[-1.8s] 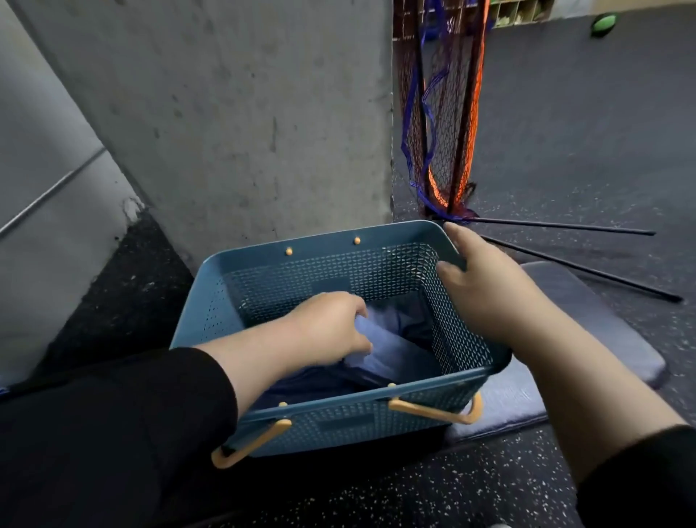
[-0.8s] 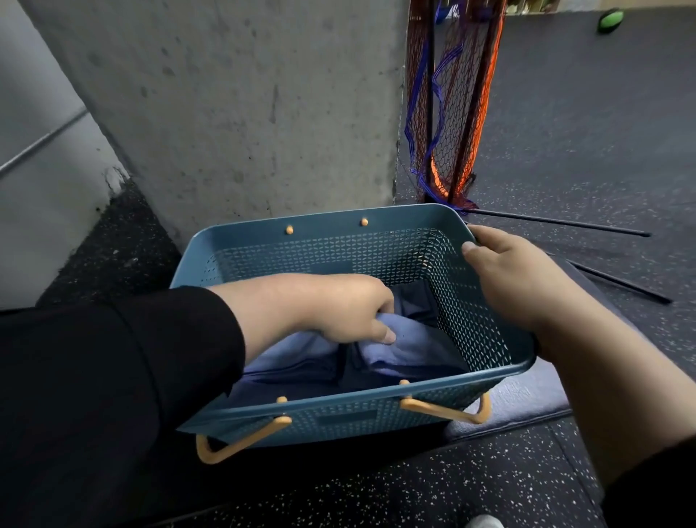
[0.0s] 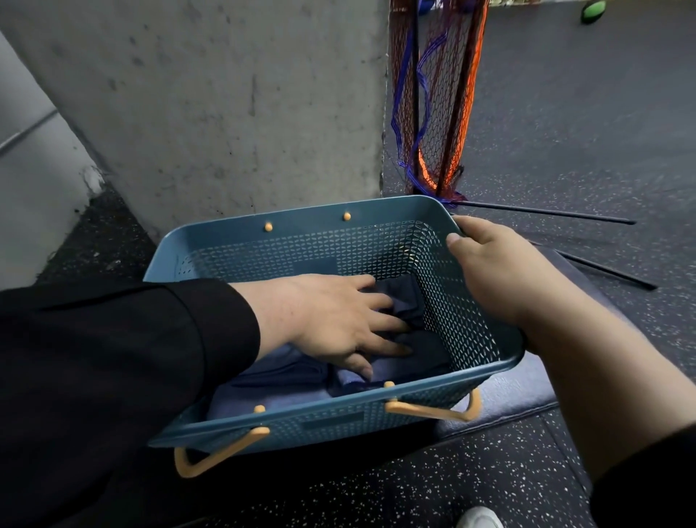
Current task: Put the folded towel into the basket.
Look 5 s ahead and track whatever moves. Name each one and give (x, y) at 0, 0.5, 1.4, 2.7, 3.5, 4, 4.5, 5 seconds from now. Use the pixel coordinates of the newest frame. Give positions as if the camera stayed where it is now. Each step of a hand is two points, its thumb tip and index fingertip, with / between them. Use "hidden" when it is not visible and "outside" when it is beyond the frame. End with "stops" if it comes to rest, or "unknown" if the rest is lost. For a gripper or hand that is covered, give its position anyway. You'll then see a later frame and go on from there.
teal plastic basket with orange handles: (335, 324) (334, 325) (325, 342) (325, 342) (325, 342) (325, 342) (338, 323) (328, 322)
folded blue towel: (394, 357) (390, 358) (339, 347) stops
folded blue towel: hidden hidden outside outside outside (307, 275) (384, 371) (370, 367)
left hand: (379, 374)/(413, 345) (384, 340)/(410, 326) outside outside outside (231, 266)/(220, 216) (193, 269)/(177, 226) (193, 268)/(172, 228)
right hand: (450, 231)/(428, 233) (449, 231)/(427, 233) (84, 68)/(82, 105) outside (96, 246)/(120, 168) (294, 294)/(305, 259) (376, 380)/(370, 364) (330, 339)/(354, 336)

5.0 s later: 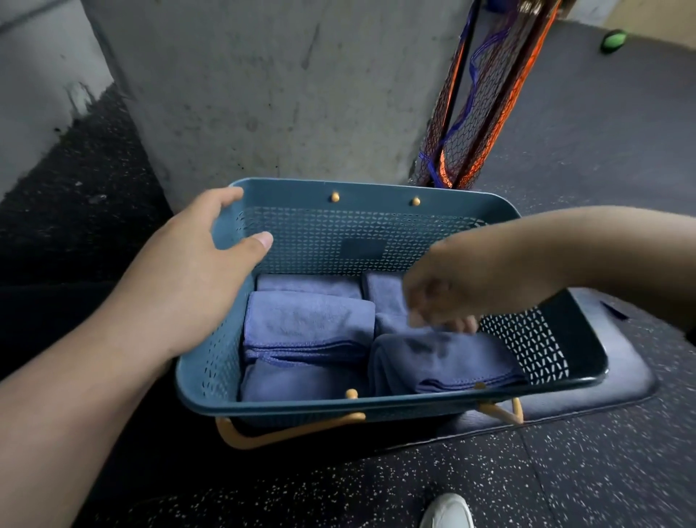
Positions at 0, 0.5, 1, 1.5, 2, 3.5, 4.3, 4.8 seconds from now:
teal plastic basket with orange handles: (386, 308) (388, 308) (402, 309) stops
folded blue towel: (446, 363) (438, 377) (427, 350) stops
folded blue towel: hidden hidden hidden outside outside (262, 185) (312, 260) (307, 267)
left hand: (269, 228)/(244, 179) (270, 227)/(244, 180) (111, 187)/(117, 163) outside outside (144, 164)/(127, 131) (212, 239)/(190, 196) (135, 240)/(114, 188)
right hand: (407, 328)/(427, 329) (398, 364)/(389, 389) (309, 153)/(300, 194) outside outside (336, 169)/(327, 167) (338, 262)/(390, 266) (298, 305)/(267, 270)

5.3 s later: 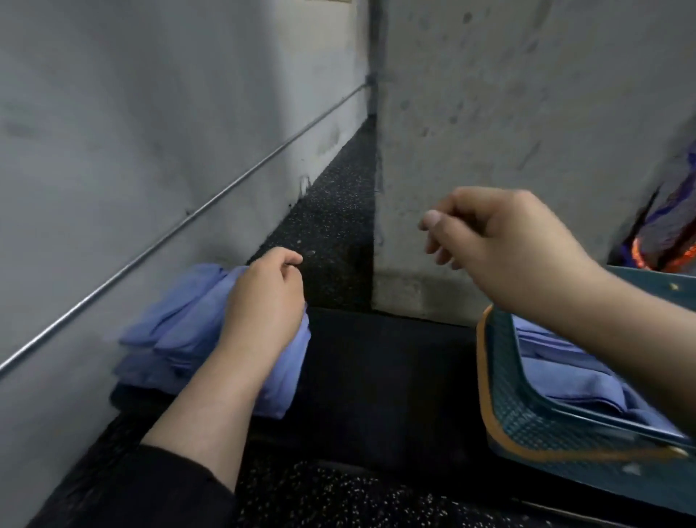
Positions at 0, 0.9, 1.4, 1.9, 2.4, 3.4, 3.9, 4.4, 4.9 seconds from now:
folded blue towel: (285, 354) (272, 332) (343, 282) (597, 290) (561, 334) (572, 368) stops
folded blue towel: hidden hidden (277, 360) (277, 360) (277, 360) (277, 360) (286, 351) (307, 370) (338, 331)
left hand: (286, 267)/(307, 260) (251, 352)/(256, 367) (333, 301)/(333, 268) (540, 286)/(528, 241) (509, 295)/(482, 262) (431, 285)/(435, 273) (280, 362)/(276, 354) (290, 352)/(285, 337) (341, 318)/(325, 311)
right hand: (427, 211)/(432, 241) (277, 334)/(290, 318) (364, 258)/(381, 219) (684, 283)/(660, 268) (624, 327)/(630, 330) (589, 279)/(581, 296) (357, 370)/(345, 358) (346, 379)/(348, 363) (349, 347)/(350, 331)

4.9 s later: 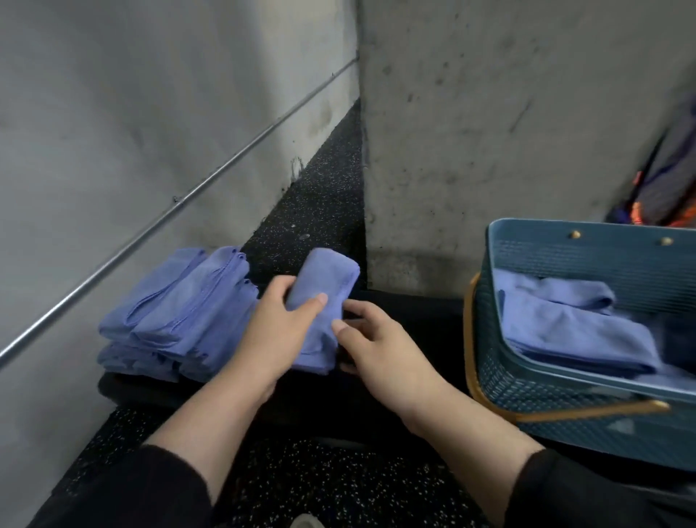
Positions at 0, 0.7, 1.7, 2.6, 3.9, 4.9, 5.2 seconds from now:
folded blue towel: (321, 305) (616, 295) (598, 350) (591, 350) stops
folded blue towel: (194, 296) (194, 296) (194, 296) (194, 296) (228, 273) (664, 227) (561, 263)
left hand: (324, 292)/(309, 286) (625, 307)/(607, 247) (523, 284)/(512, 260) (403, 251)/(403, 248) (189, 299)/(166, 268) (507, 230)/(484, 212) (494, 235)/(467, 218)
right hand: (331, 320)/(333, 304) (686, 245)/(680, 176) (634, 343)/(636, 325) (550, 220)/(524, 262) (188, 244)/(197, 228) outside (634, 251)/(630, 257)

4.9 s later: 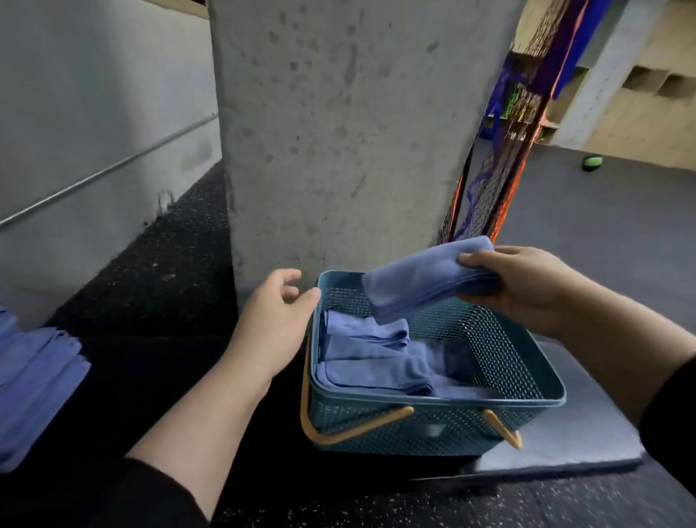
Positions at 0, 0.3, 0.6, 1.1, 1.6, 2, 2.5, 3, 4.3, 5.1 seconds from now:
folded blue towel: (430, 279) (381, 304) (376, 314) (379, 308) stops
folded blue towel: outside outside outside outside outside outside outside (320, 259) (375, 344) hidden
left hand: (315, 284)/(303, 268) (310, 287)/(295, 271) (322, 295)/(308, 279) (242, 274)/(245, 268) outside outside outside (253, 271)/(248, 234) (362, 339)/(358, 356) outside
right hand: (461, 258)/(455, 262) (409, 297)/(409, 301) (401, 303)/(434, 316) (320, 246)/(324, 263) outside outside outside/(46, 243) (367, 234)/(363, 216) (404, 351)/(384, 328) (92, 344)/(82, 341)

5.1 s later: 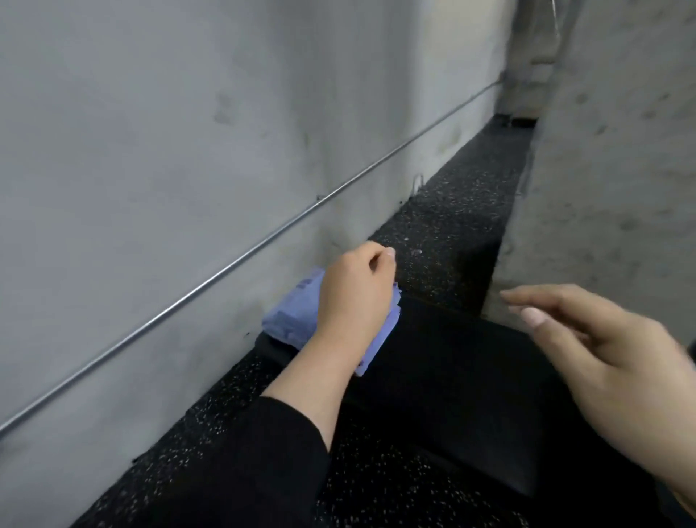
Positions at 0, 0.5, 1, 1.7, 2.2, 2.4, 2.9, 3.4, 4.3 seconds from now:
folded blue towel: (307, 305) (307, 305) (332, 280) (317, 229) (594, 241) outside outside outside outside
left hand: (386, 249)/(391, 269) (353, 326)/(343, 314) (327, 286)/(316, 279) (299, 236)/(286, 233) (544, 234)/(522, 234) outside outside outside outside
right hand: (523, 313)/(504, 306) (365, 299)/(385, 294) (368, 302)/(385, 271) (365, 246)/(386, 219) outside/(647, 205) outside outside outside outside

